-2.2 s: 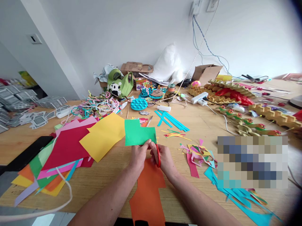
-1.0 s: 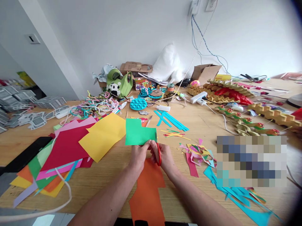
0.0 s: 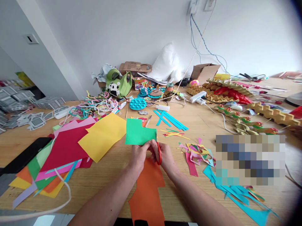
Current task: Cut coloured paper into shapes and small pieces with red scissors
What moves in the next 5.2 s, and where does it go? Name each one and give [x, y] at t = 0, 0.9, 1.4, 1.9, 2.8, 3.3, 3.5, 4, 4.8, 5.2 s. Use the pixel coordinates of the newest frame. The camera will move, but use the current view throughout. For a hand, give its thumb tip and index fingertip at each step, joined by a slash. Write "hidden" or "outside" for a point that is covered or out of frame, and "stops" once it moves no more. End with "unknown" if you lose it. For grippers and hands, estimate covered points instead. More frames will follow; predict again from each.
red scissors: [159, 151] [159, 150] [160, 149] [159, 148] [169, 136] [157, 120] [155, 121] [157, 121] [161, 120] [165, 126]
notched green paper sheet: [139, 134] [140, 134] [141, 134] [140, 135] [128, 131] [128, 131] [128, 131] stops
left hand: [154, 139]/[153, 148] [155, 140]/[155, 148] [155, 140]/[155, 146] [154, 142]/[153, 144] [141, 135]/[138, 136] [141, 135]/[138, 136] [141, 135]/[139, 136] [141, 136]/[139, 136] [140, 134]/[138, 135] [142, 132]/[140, 131]
right hand: [151, 141]/[148, 153] [152, 140]/[150, 153] [152, 139]/[153, 153] [152, 138]/[153, 153] [159, 133]/[161, 136] [154, 121]/[154, 120] [151, 121]/[151, 119] unknown

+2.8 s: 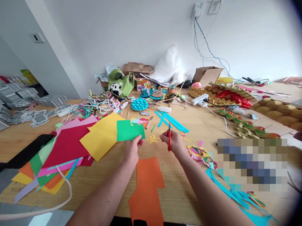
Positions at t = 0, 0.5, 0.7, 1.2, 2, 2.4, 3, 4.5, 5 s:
red scissors: [169, 137] [158, 121] [156, 122] [158, 122] [162, 121] [166, 127] [173, 136] stops
notched green paper sheet: [130, 131] [130, 131] [130, 131] [130, 130] [129, 130] [129, 128] [132, 129] [123, 142] [123, 142]
thin green paper strip: [153, 129] [153, 129] [153, 129] [153, 129] [154, 127] [152, 130] [156, 136] [158, 143] [154, 139]
left hand: [142, 136]/[139, 136] [142, 136]/[140, 136] [142, 136]/[140, 136] [142, 136]/[140, 136] [141, 135]/[140, 135] [143, 133]/[141, 132] [143, 134]/[145, 133] [146, 133]/[153, 143] [153, 140]/[152, 143]
right hand: [160, 134]/[162, 137] [155, 122]/[156, 121] [152, 122]/[152, 120] unknown

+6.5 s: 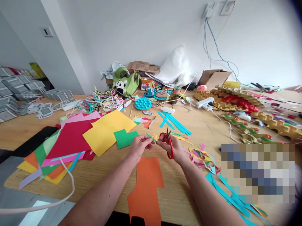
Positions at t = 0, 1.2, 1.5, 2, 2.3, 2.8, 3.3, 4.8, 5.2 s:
red scissors: [168, 141] [166, 142] [175, 138] [184, 140] [181, 137] [177, 138] [180, 137] [177, 137] [178, 136]
notched green paper sheet: [126, 139] [126, 139] [126, 139] [126, 139] [128, 139] [126, 137] [158, 137] [152, 140] [152, 152]
thin green paper strip: [151, 137] [151, 137] [163, 132] [174, 137] stops
left hand: [154, 139]/[154, 142] [154, 139]/[152, 140] [152, 137]/[151, 136] [133, 126]/[132, 125] [124, 142]/[126, 135] [121, 142]/[126, 139] [149, 142]/[157, 135] [144, 138]/[142, 130] [137, 133]/[145, 143]
right hand: [156, 142]/[162, 142] [154, 144]/[157, 143] [167, 139]/[168, 138] [184, 136]/[182, 136] [179, 134]/[180, 134] [172, 134]/[174, 136] [170, 131]/[171, 138] [166, 135]/[169, 137] [165, 137]/[169, 140]

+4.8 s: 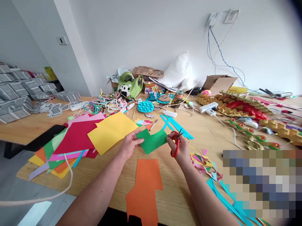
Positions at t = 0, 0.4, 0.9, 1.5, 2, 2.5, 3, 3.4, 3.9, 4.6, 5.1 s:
red scissors: [177, 139] [177, 139] [174, 141] [166, 145] [169, 142] [168, 143] [172, 141] [167, 142] [173, 141] [169, 142] [167, 143]
notched green paper sheet: [152, 141] [151, 152] [149, 156] [144, 138] [143, 136] [143, 138] [144, 139] [141, 148] [148, 137] [143, 130] [146, 132]
left hand: [145, 139]/[143, 131] [138, 134]/[146, 144] [150, 154]/[148, 156] [144, 138]/[144, 139] [142, 136]/[142, 136] [143, 136]/[144, 137] [143, 139]/[143, 137] [143, 139]/[145, 135] [151, 146]/[153, 138] [141, 133]/[142, 127] [143, 134]/[148, 130]
right hand: [167, 137]/[169, 139] [165, 139]/[168, 142] [161, 142]/[165, 142] [154, 147]/[159, 145] [158, 141]/[160, 145] [156, 144]/[160, 143] [163, 137]/[161, 143] [157, 145]/[160, 146] [161, 140]/[165, 141] [158, 139]/[159, 143] [155, 142]/[159, 143]

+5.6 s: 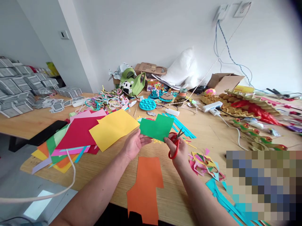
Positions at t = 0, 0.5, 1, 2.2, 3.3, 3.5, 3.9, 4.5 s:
red scissors: [176, 140] [158, 150] [156, 151] [161, 157] [171, 142] [165, 145] [178, 140] [164, 145]
notched green paper sheet: [157, 127] [150, 130] [149, 131] [151, 140] [149, 139] [139, 130] [133, 127] [143, 133]
left hand: [141, 128]/[146, 127] [153, 149]/[157, 133] [151, 140]/[157, 140] [142, 131]/[149, 137] [152, 141]/[153, 142] [143, 131]/[144, 131] [137, 127]/[135, 126] [147, 133]/[146, 139]
right hand: [165, 137]/[169, 139] [165, 148]/[160, 151] [161, 150]/[156, 153] [160, 151]/[156, 154] [159, 140]/[163, 143] [156, 141]/[157, 142] [173, 133]/[167, 138] [153, 143]/[155, 148]

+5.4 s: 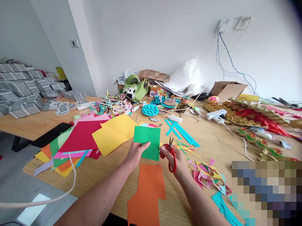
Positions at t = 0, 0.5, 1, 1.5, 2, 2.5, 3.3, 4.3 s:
red scissors: [170, 151] [162, 158] stops
notched green paper sheet: [147, 142] [138, 132] [141, 134] stops
left hand: [151, 142]/[152, 142] [141, 133]/[141, 133] [144, 135]/[143, 135] [144, 135]/[145, 136] [146, 137]/[146, 137] [151, 144]/[149, 141] stops
right hand: [161, 147]/[162, 154] [153, 153]/[158, 166] stops

